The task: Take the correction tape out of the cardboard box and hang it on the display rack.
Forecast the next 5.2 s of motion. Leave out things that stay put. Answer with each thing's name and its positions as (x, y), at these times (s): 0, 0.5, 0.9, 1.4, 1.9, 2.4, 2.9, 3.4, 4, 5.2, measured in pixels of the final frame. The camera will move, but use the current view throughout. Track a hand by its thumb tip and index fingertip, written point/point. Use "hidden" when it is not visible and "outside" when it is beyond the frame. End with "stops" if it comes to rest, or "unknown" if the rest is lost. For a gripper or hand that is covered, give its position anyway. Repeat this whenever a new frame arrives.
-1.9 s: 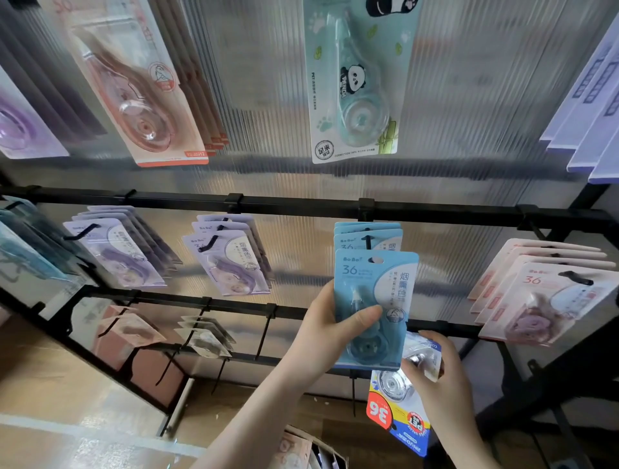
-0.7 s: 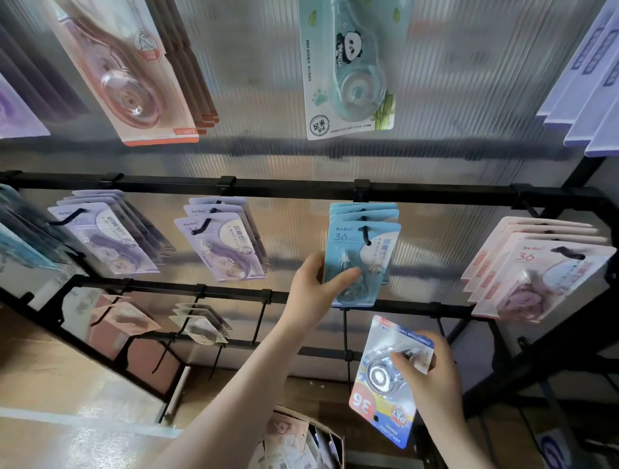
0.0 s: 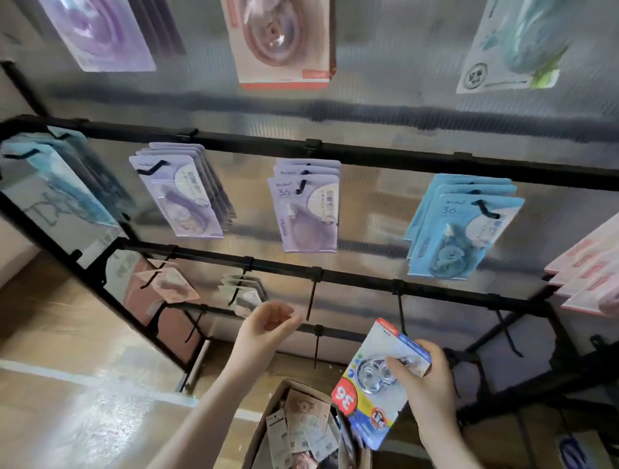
red, blue and white correction tape pack: (380, 381) (291, 359) (290, 368) (293, 357) (308, 363) (314, 355) (317, 360) (317, 348) (320, 303) (320, 303)
left hand: (300, 318)/(295, 313) (219, 330)/(217, 329) (214, 345)/(212, 345) (229, 351)/(227, 351) (232, 349)/(232, 349) (243, 353)/(242, 353) (241, 365)/(238, 358) (236, 376)/(234, 357) (238, 379)/(234, 356) (287, 427)/(284, 402)
right hand: (387, 360)/(406, 349) (305, 352)/(318, 346) (308, 367)/(312, 348) (309, 387)/(314, 350) (317, 395)/(320, 374) (311, 382)/(323, 371) (322, 391)/(327, 380) (320, 379)/(325, 368) (320, 341)/(330, 335) (337, 424)/(341, 418)

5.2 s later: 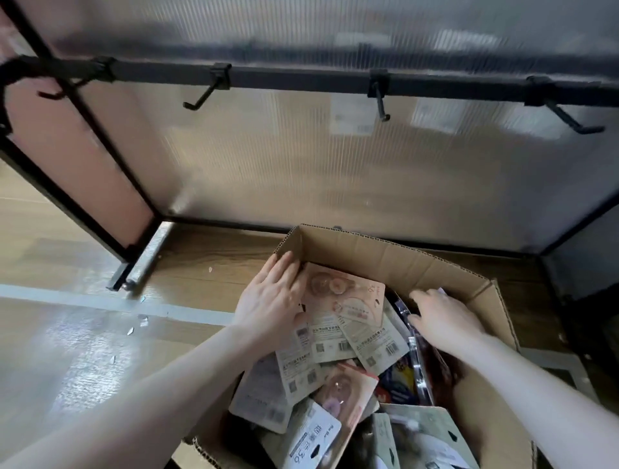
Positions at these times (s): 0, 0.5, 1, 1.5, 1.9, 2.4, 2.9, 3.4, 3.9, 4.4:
pink correction tape pack: (343, 293) (343, 293) (339, 290) (365, 285) (369, 284) (370, 275) (568, 55) hidden hidden hidden
green panda correction tape pack: hidden hidden (307, 348) (310, 304) (278, 334) (283, 321) (287, 145) hidden hidden hidden
left hand: (309, 307)/(300, 269) (284, 332)/(302, 312) (280, 352)/(281, 335) (302, 273)/(284, 274) (284, 284)/(273, 284) (277, 290)/(271, 286) (282, 85)/(274, 101) unknown
right hand: (409, 307)/(412, 300) (381, 295)/(395, 316) (364, 295)/(376, 293) (399, 284)/(400, 283) (404, 283)/(401, 278) (401, 271)/(395, 271) (505, 111)/(501, 119) unknown

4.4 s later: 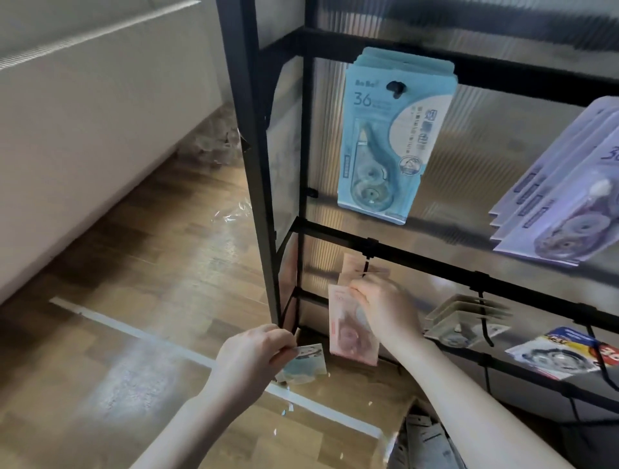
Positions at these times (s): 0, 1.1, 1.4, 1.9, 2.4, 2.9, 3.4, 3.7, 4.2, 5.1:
pink correction tape pack: (353, 325) (358, 295) stops
green panda correction tape pack: (303, 364) (320, 347) (334, 334) (416, 332) outside outside hidden hidden hidden hidden
left hand: (296, 349)/(291, 356) (317, 322)/(314, 326) (340, 302)/(343, 298) (524, 298)/(494, 292) outside unknown
right hand: (357, 299)/(349, 285) (370, 287)/(358, 269) (394, 313)/(388, 293) outside outside outside unknown

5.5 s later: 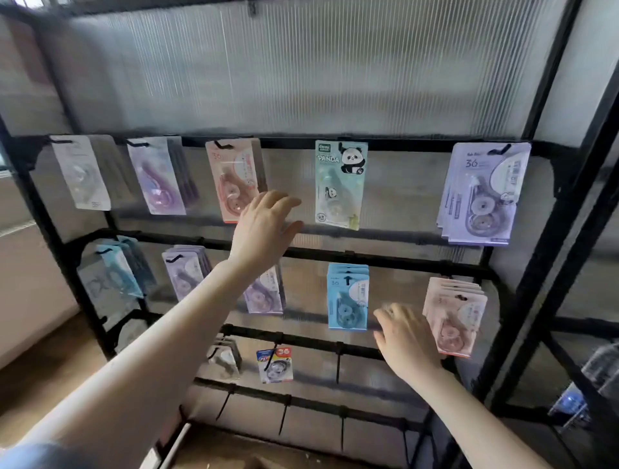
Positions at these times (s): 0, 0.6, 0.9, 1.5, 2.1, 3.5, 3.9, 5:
pink correction tape pack: hidden outside outside outside outside outside outside (134, 418)
olive-grey correction tape pack: hidden hidden hidden outside outside outside outside (201, 387)
left hand: (298, 221)/(296, 200) (207, 388)/(209, 367) (206, 465)/(208, 446) outside outside outside (222, 448)/(228, 447) (133, 396)/(142, 399)
right hand: (382, 349)/(384, 331) (296, 422)/(305, 399) outside outside outside outside outside (211, 374)/(211, 375)

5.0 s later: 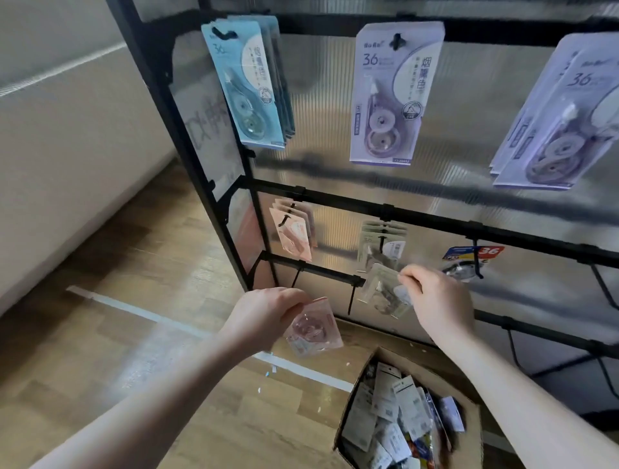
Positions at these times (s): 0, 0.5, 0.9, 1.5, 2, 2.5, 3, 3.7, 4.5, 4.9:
pink correction tape pack: (312, 328) (313, 296) (321, 289) (306, 284) (273, 274) (245, 269) (262, 274) (287, 254) (283, 251) (280, 246)
olive-grey correction tape pack: (386, 291) (371, 273) (376, 268) (380, 257) stops
left hand: (307, 299)/(309, 301) (298, 274)/(301, 276) (305, 268)/(307, 268) (287, 262)/(292, 261) (256, 253)/(263, 252) (230, 250)/(237, 248) (226, 248)/(230, 249) (225, 303)/(226, 278) (216, 314)/(217, 290) (219, 315)/(222, 293)
right hand: (404, 276)/(403, 278) (380, 246)/(378, 248) (391, 254)/(384, 244) (397, 248)/(397, 238) (385, 295)/(386, 273) (291, 309)/(302, 280) (291, 290)/(287, 291) (298, 241)/(294, 239) (282, 223)/(278, 218) (279, 218)/(276, 216)

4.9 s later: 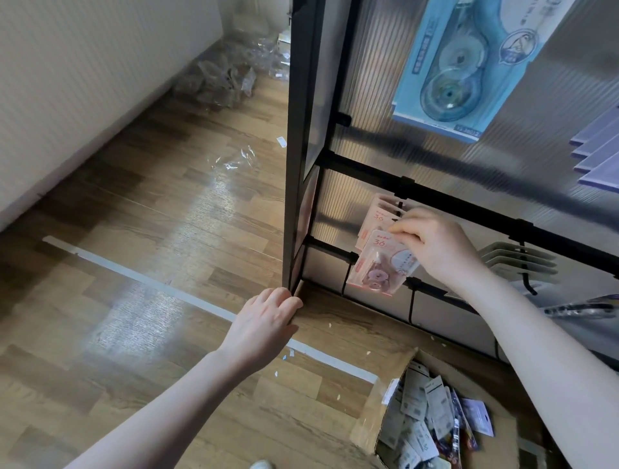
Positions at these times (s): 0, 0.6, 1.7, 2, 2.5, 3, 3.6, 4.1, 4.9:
pink correction tape pack: (384, 261) (381, 247) (391, 244) stops
white-backed correction tape pack: hidden hidden hidden (427, 468) (427, 468) (427, 468) (427, 468) (428, 466) (507, 445)
olive-grey correction tape pack: hidden hidden hidden outside outside outside outside outside (562, 449)
left hand: (290, 337)/(294, 310) (293, 325)/(297, 299) (455, 414)/(455, 383) (520, 450)/(509, 421) (463, 446)/(457, 421) (420, 460)/(429, 440) (406, 450)/(408, 449) (425, 453)/(421, 447) (498, 431)/(482, 429)
right hand: (399, 228)/(388, 222) (393, 219)/(378, 212) (600, 461)/(602, 442) outside outside/(548, 467) outside/(480, 460) outside outside (585, 441)/(575, 440)

